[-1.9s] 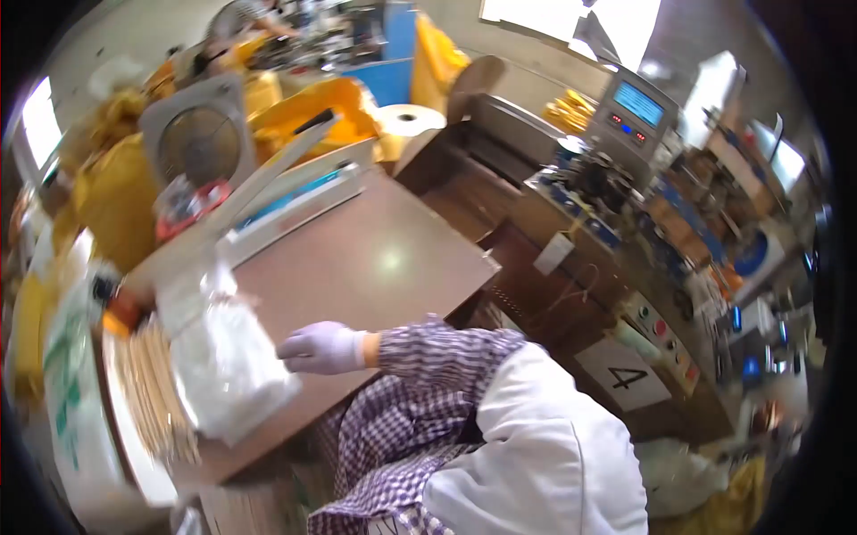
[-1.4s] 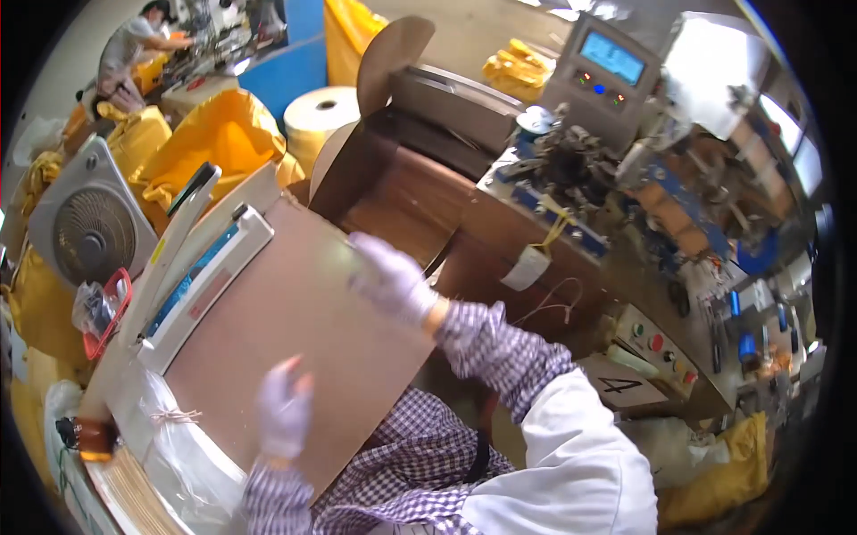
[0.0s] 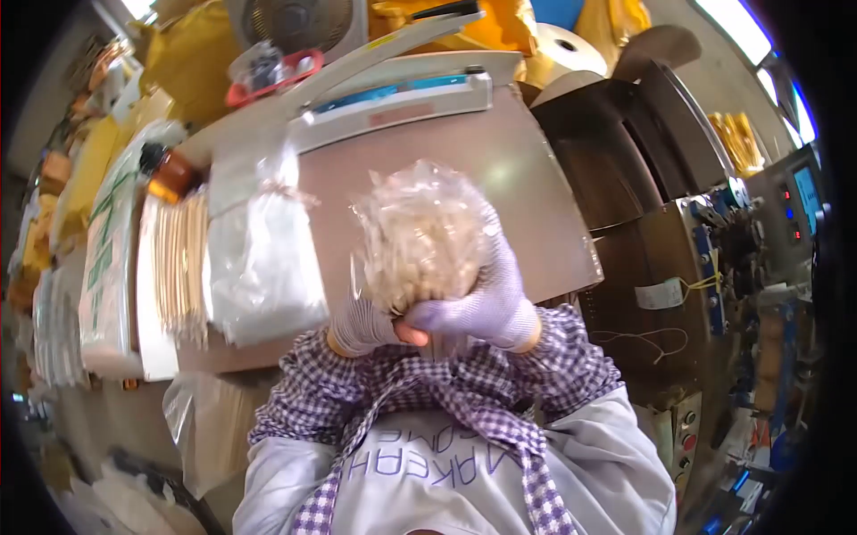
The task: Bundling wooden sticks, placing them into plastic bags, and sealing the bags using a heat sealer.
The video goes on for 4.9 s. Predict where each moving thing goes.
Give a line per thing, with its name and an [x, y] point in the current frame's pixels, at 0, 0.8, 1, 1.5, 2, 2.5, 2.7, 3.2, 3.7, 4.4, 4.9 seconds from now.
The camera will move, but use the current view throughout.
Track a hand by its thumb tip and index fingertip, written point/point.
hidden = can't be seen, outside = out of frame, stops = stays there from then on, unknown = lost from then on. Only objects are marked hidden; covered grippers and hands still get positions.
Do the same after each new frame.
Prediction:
bundle of wrapped wooden sticks: [422, 243] [418, 343] [419, 338] [397, 344] [414, 339] [400, 337] [394, 339] [359, 232] [359, 222] [359, 222] [366, 214]
bundle of wrapped wooden sticks: hidden hidden hidden hidden hidden hidden hidden hidden [558, 164] [491, 343] [443, 372]
small clear plastic bag: hidden [259, 256] [258, 252] [277, 260] [264, 286] [359, 267] [380, 305] [362, 228] [359, 221] [359, 221] [365, 215]
left hand: [421, 339]/[428, 252] [289, 299]/[262, 282] [278, 285]/[266, 280] [311, 283]/[314, 281] [205, 307]/[222, 310] [380, 369]/[377, 363] [404, 400]/[402, 389] [417, 312]/[406, 308] [548, 155]/[515, 146] [480, 336]/[493, 319] [372, 270]/[374, 259]
right hand: [424, 325]/[453, 178] [369, 294]/[358, 295] [368, 289]/[361, 290] [309, 314]/[314, 303] [354, 290]/[358, 292] [390, 323]/[372, 297] [431, 369]/[428, 341] [546, 164]/[561, 159] [560, 146]/[562, 153] [508, 270]/[486, 257] [425, 285]/[406, 281]

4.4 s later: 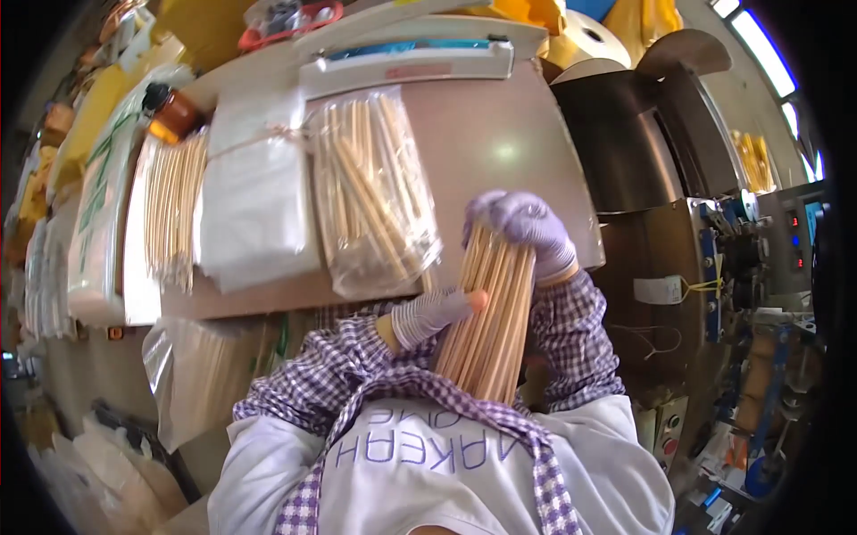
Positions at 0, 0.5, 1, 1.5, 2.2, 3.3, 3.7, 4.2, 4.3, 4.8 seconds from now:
bundle of wrapped wooden sticks: [375, 194] [371, 168] [374, 176] hidden hidden hidden hidden hidden hidden hidden
bundle of wrapped wooden sticks: [489, 308] [435, 332] [427, 338] hidden hidden hidden hidden hidden hidden hidden
small clear plastic bag: [375, 194] [370, 168] [375, 186] [473, 212] [409, 154] [443, 124] [438, 120] [424, 131] stops
heat sealer with lever arm: [395, 16] [395, 16] [395, 16] [395, 16] [395, 16] [401, 13] [400, 41] [381, 35] [395, 27] [422, 13]
left hand: [479, 298]/[492, 285] [372, 221]/[376, 210] [418, 283]/[417, 266] [412, 152]/[417, 127] [305, 70]/[311, 64] [421, 86]/[430, 90] [380, 97]/[396, 101] [365, 214]/[359, 198] [368, 224]/[362, 209] [175, 435]/[177, 446]
right hand: [515, 232]/[494, 216] [427, 236]/[407, 231] [426, 279]/[415, 256] [500, 159]/[492, 140] [533, 79]/[518, 74] outside [473, 50]/[478, 14] [473, 47]/[471, 23] [481, 46]/[477, 16] [509, 39]/[523, 10]

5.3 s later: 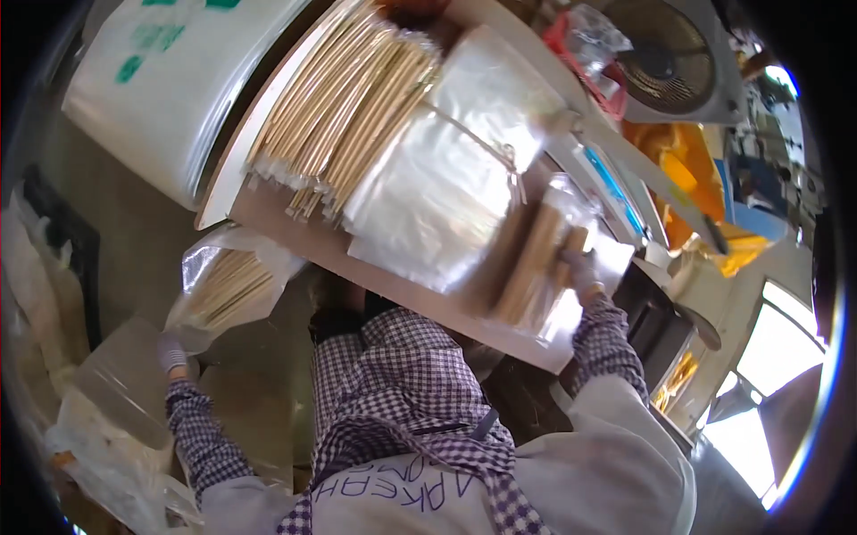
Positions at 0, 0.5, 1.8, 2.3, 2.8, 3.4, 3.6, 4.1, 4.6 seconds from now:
large translucent plastic sack of stick packs: [230, 288] [290, 270] [289, 262] [322, 243] [139, 249] hidden [52, 103] [81, 89] [79, 75]
small clear plastic bag: [546, 261] [92, 296] hidden hidden hidden hidden hidden hidden hidden
red and black handheld bag stitcher: [136, 66] [136, 66] [136, 66] [136, 66] [136, 66] [136, 66] [136, 66] [136, 66] [154, 67]
left hand: [183, 324]/[182, 333] [227, 301]/[237, 313] [240, 320]/[246, 329] [265, 313]/[267, 311] [111, 326]/[119, 327] unknown
right hand: [572, 258]/[577, 253] [350, 243]/[341, 220] [330, 235]/[353, 214] [404, 207]/[414, 200] [139, 179]/[134, 187] unknown

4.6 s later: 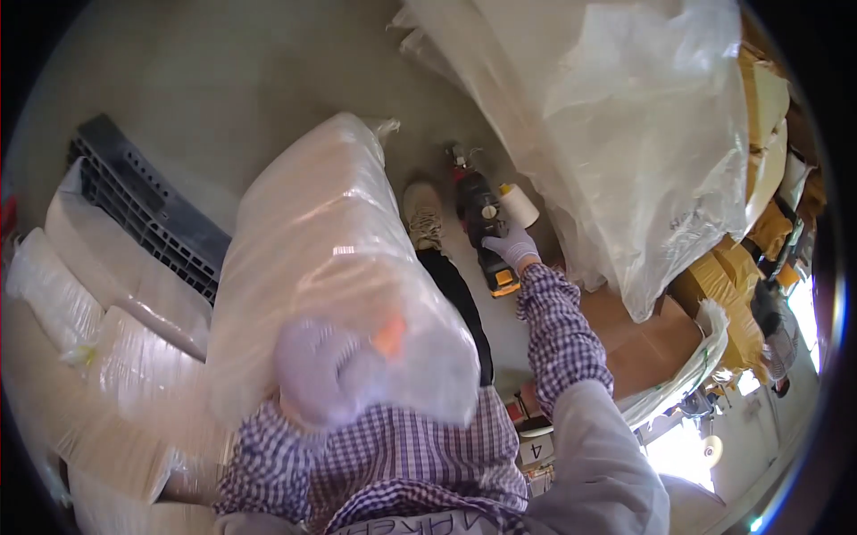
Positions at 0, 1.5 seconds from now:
large translucent plastic sack of stick packs: [335, 267] [298, 320]
red and black handheld bag stitcher: [485, 221] [546, 380]
left hand: [380, 343]/[394, 328] [465, 355]/[480, 349]
right hand: [488, 237]/[503, 225] [532, 449]/[558, 413]

